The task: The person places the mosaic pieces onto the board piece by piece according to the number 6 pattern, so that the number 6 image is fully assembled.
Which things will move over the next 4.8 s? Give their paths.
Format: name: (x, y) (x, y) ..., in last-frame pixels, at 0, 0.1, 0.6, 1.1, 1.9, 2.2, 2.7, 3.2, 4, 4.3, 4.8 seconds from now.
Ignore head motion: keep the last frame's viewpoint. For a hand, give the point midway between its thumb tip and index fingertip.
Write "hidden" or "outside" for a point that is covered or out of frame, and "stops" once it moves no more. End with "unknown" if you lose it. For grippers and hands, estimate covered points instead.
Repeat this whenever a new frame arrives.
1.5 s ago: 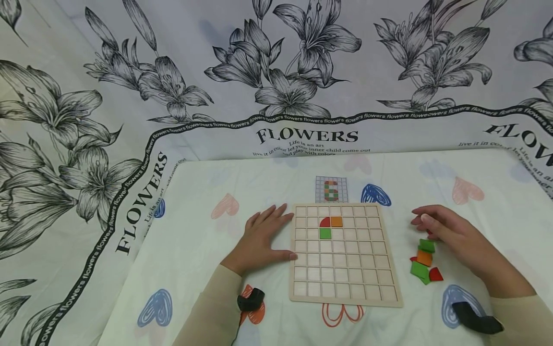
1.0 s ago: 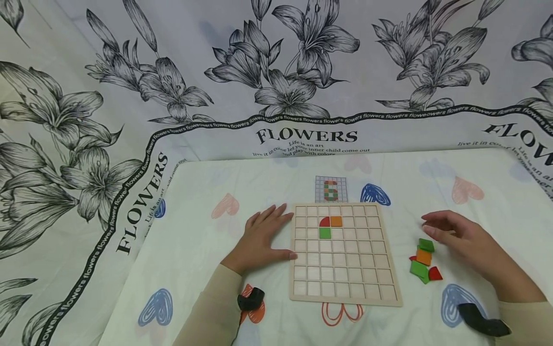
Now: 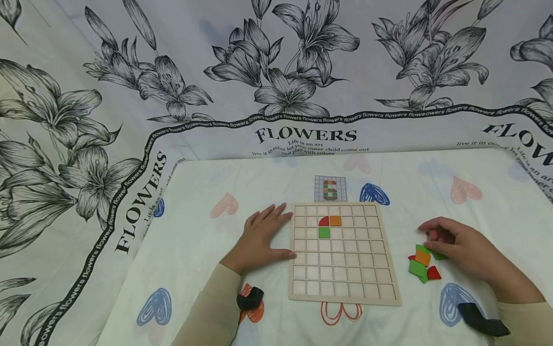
orange square tile: (423, 258) (423, 258) (423, 256) (424, 247) (426, 237) (426, 234) (418, 235) (404, 238) (374, 237) (359, 236) (344, 234)
right hand: (418, 239) (419, 238) (414, 251) (418, 247) (419, 237) (420, 233) (412, 234) (399, 237) (368, 237) (353, 235) (337, 234)

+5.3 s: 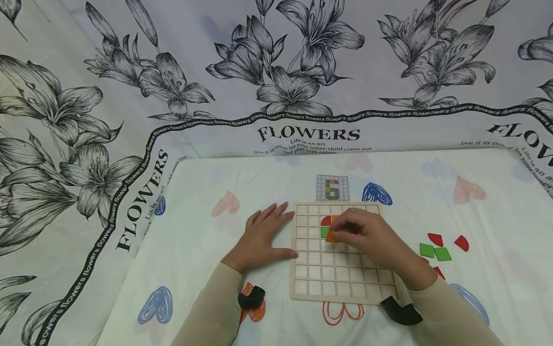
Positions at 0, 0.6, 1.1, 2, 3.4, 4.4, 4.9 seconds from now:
right hand: (327, 237) (325, 242) (324, 243) (322, 237) (345, 223) (405, 215) (429, 220)

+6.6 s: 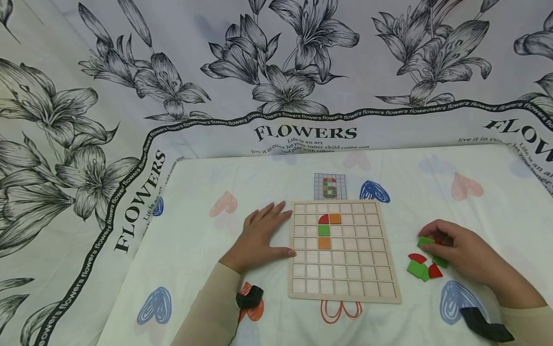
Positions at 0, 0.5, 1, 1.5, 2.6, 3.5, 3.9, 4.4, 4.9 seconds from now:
green square tile: (426, 241) (428, 236) (428, 231) (421, 232) (380, 248) (342, 257) (330, 257) (326, 258) (325, 257)
right hand: (417, 243) (421, 237) (421, 230) (414, 232) (373, 249) (337, 256) (325, 256) stops

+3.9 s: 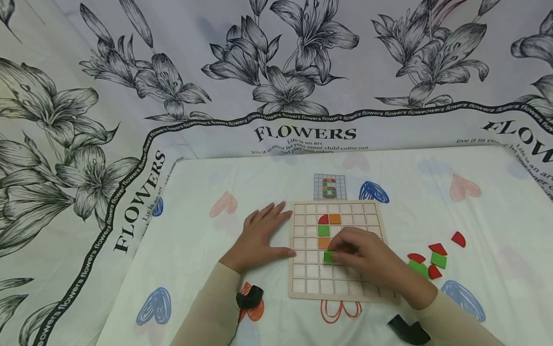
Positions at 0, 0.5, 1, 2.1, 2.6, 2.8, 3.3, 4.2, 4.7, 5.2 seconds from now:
right hand: (325, 256) (322, 257) (322, 255) (318, 253) (324, 237) (328, 233) (338, 225) (384, 206) (415, 202) (438, 202)

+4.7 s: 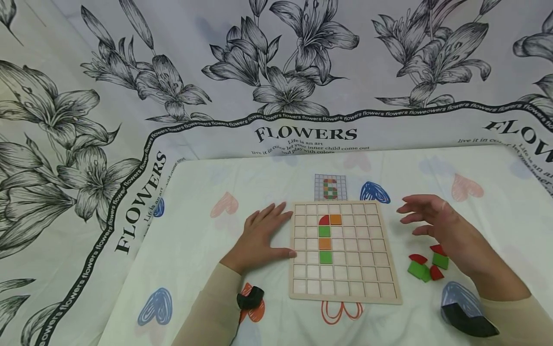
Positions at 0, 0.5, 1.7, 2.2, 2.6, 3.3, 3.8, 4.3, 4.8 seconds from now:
red quarter-circle tile: (460, 240) (460, 240) (460, 240) (464, 238) (468, 237) (456, 234) (452, 234) (450, 233) (443, 231)
right hand: (416, 203) (439, 203) (452, 227) (452, 234) (454, 235) (450, 230) (446, 232) (446, 235) (441, 231)

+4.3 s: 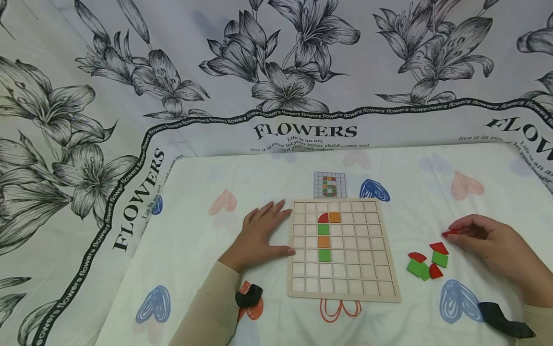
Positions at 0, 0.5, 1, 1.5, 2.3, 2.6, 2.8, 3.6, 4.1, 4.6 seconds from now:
red quarter-circle tile: (450, 233) (443, 230) (432, 229) (417, 232) (387, 244) (377, 249) (367, 253) (333, 263) (325, 268) (327, 269)
right hand: (446, 234) (441, 230) (431, 230) (415, 233) (386, 246) (375, 251) (366, 254) (330, 264) (320, 268) (322, 268)

